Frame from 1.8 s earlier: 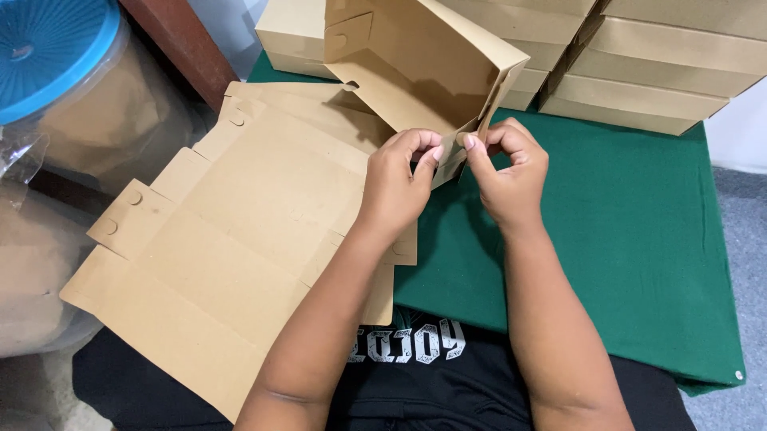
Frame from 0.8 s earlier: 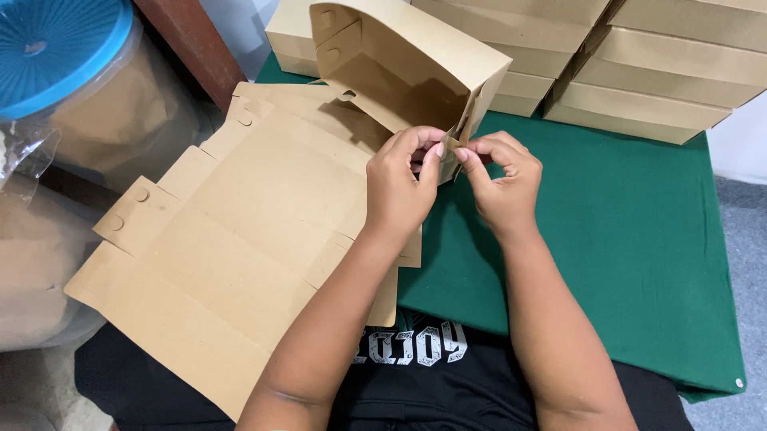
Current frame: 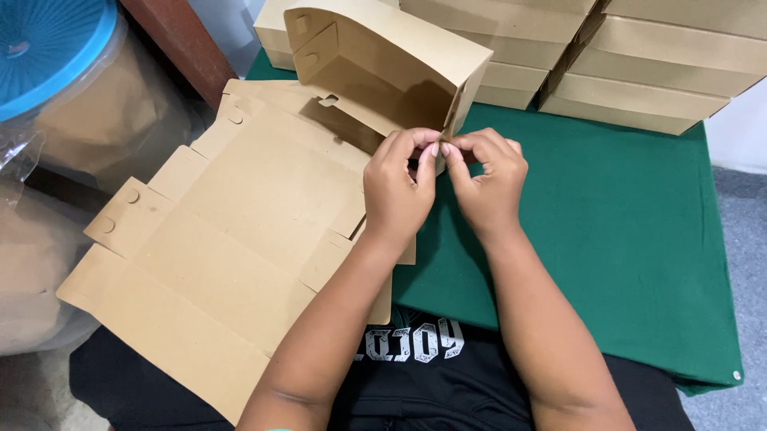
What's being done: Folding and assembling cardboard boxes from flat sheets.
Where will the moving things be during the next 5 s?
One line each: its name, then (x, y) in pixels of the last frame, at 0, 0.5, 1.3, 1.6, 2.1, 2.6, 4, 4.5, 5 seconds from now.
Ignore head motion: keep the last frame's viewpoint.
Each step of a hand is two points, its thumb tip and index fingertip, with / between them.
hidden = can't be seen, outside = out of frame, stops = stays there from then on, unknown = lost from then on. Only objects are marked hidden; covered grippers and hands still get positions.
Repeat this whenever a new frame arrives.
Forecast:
brown cardboard box with hinged lid: (391, 78) (388, 77) (374, 57) (388, 51) (353, 106) (337, 115) (346, 116) stops
left hand: (433, 144)/(437, 139) (433, 142)/(434, 136) (415, 130)/(413, 122) (397, 111)/(400, 102) (384, 125)/(395, 108) (417, 166)/(410, 149) (421, 213)/(412, 197) (407, 191)/(407, 191) (408, 178)/(412, 179)
right hand: (444, 145)/(448, 150) (442, 146)/(444, 147) (453, 138)/(450, 134) (409, 180)/(421, 135) (418, 168)/(430, 132) (396, 209)/(399, 155) (432, 179)/(433, 188) (444, 162)/(443, 172) (433, 178)/(436, 180)

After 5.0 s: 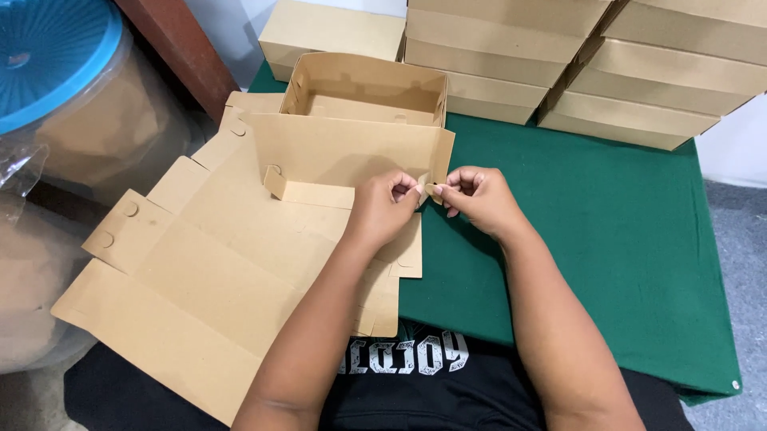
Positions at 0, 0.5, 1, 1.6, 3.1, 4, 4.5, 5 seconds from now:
brown cardboard box with hinged lid: (357, 128) (351, 128) (349, 128) (347, 129) stops
left hand: (415, 192)/(418, 193) (408, 198)/(409, 194) (409, 196)/(411, 192) (408, 196)/(410, 189) (406, 192)/(411, 184) (403, 185)/(410, 175) (417, 189)/(419, 163) (424, 189)/(422, 161)
right hand: (438, 191)/(441, 194) (435, 195)/(438, 198) (431, 194)/(433, 196) (430, 195)/(433, 194) (427, 191)/(424, 190) (424, 184)/(424, 183) (431, 171)/(432, 174) (430, 172)/(432, 174)

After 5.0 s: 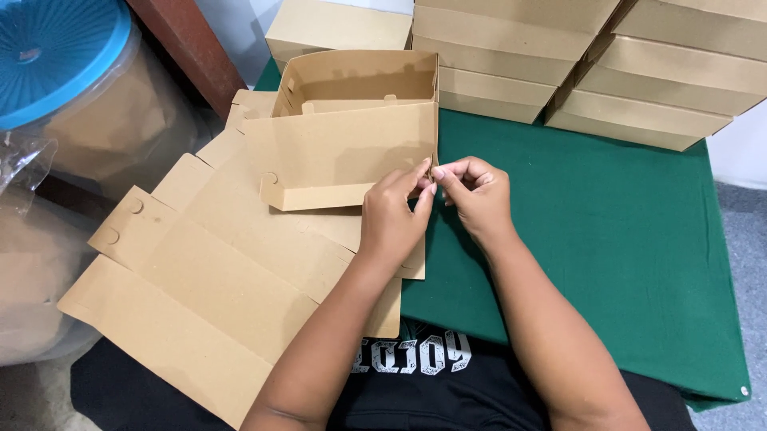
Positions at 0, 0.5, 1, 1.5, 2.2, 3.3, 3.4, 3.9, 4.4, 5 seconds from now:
brown cardboard box with hinged lid: (348, 123) (342, 121) (354, 136) (371, 157) (366, 100) (376, 97) (381, 91) (401, 106) (408, 104) (409, 106)
left hand: (429, 188)/(428, 160) (427, 183)/(421, 158) (417, 178)/(420, 149) (399, 163)/(391, 141) (319, 81)/(313, 86) (467, 128)/(445, 124) (453, 132)/(447, 130) (469, 159)/(455, 156) (462, 157)/(455, 160) (464, 158)/(455, 163)
right hand: (436, 170)/(437, 173) (441, 168)/(432, 182) (428, 195)/(444, 177) (465, 157)/(463, 166) (514, 191)/(486, 125) (478, 170)/(475, 147) (480, 167)/(477, 145) (501, 158)/(507, 141) (485, 161)/(490, 161) (480, 159)/(487, 165)

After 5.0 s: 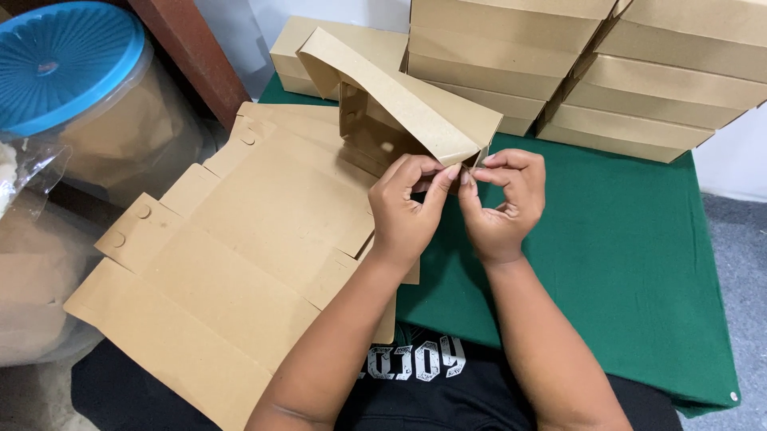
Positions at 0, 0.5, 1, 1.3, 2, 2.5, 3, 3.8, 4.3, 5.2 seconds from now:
brown cardboard box with hinged lid: (401, 117) (401, 111) (386, 91) (389, 97) (389, 99) (381, 99) (373, 97) (452, 109) (476, 136) (491, 158)
left hand: (453, 166)/(444, 171) (451, 164)/(439, 173) (460, 123)/(455, 120) (462, 135)/(456, 130) (456, 142)/(452, 142) (449, 133)/(447, 133) (456, 129)/(444, 125) (394, 80)/(368, 39) (385, 50)/(395, 27) (419, 78)/(425, 43)
right hand: (468, 168)/(475, 173) (461, 167)/(470, 173) (474, 119)/(482, 125) (477, 128)/(484, 135) (473, 135)/(476, 141) (465, 138)/(472, 140) (461, 144)/(455, 139) (520, 127)/(553, 99) (590, 123)/(567, 112) (605, 106)/(604, 144)

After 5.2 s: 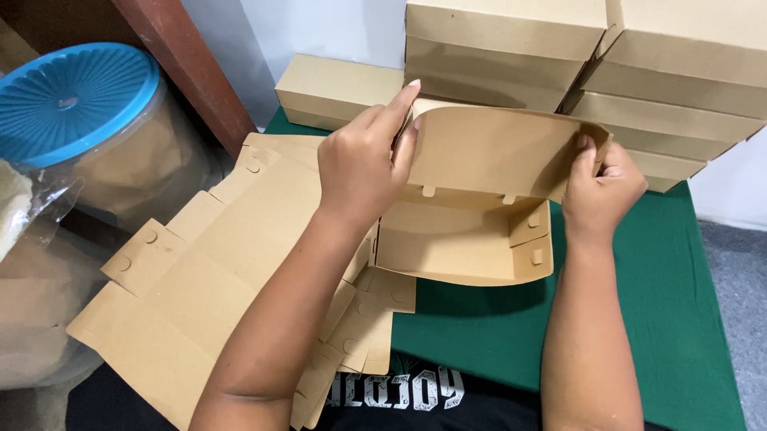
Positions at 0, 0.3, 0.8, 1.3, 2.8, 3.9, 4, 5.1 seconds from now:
brown cardboard box with hinged lid: (482, 192) (469, 183) (443, 183) (436, 178) (424, 172) (421, 174) (419, 177) (439, 198)
left hand: (409, 120)/(414, 88) (388, 120)/(391, 84) (359, 152)/(360, 126) (352, 152)/(362, 139) (363, 179)/(342, 148) (349, 169)/(346, 147) (347, 170)/(347, 148) (406, 207)/(406, 152)
right hand: (593, 142)/(592, 178) (576, 137)/(577, 165) (530, 148)/(530, 138) (520, 159)/(514, 167) (479, 213)/(485, 152) (473, 225)/(478, 165) (483, 208)/(489, 162) (505, 202)/(488, 205)

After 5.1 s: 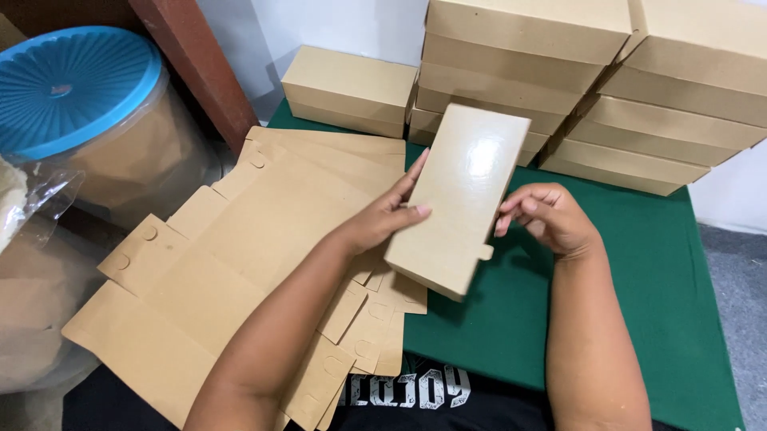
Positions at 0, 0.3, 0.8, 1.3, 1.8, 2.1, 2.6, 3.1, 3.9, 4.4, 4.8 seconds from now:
brown cardboard box with hinged lid: (459, 199) (451, 201) (453, 213) (461, 205) (460, 207) (459, 203) (458, 204) (452, 198) (453, 243) (457, 263) (465, 215)
left hand: (426, 208)/(425, 150) (423, 193)/(440, 160) (423, 177)/(420, 176) (431, 161)/(433, 159) (436, 243)/(449, 204) (428, 229)/(447, 205) (420, 230)/(416, 184) (392, 193)/(372, 149) (365, 172)/(386, 168) (426, 155)/(437, 153) (388, 162)/(396, 145)
right hand: (522, 203)/(503, 206) (602, 155)/(575, 136) (511, 198)/(504, 161) (503, 229)/(504, 168) (505, 236)/(502, 166) (503, 229)/(502, 167) (519, 204)/(514, 164) (544, 171)/(522, 144) (539, 187)/(481, 196) (477, 207)/(476, 180) (523, 177)/(534, 160)

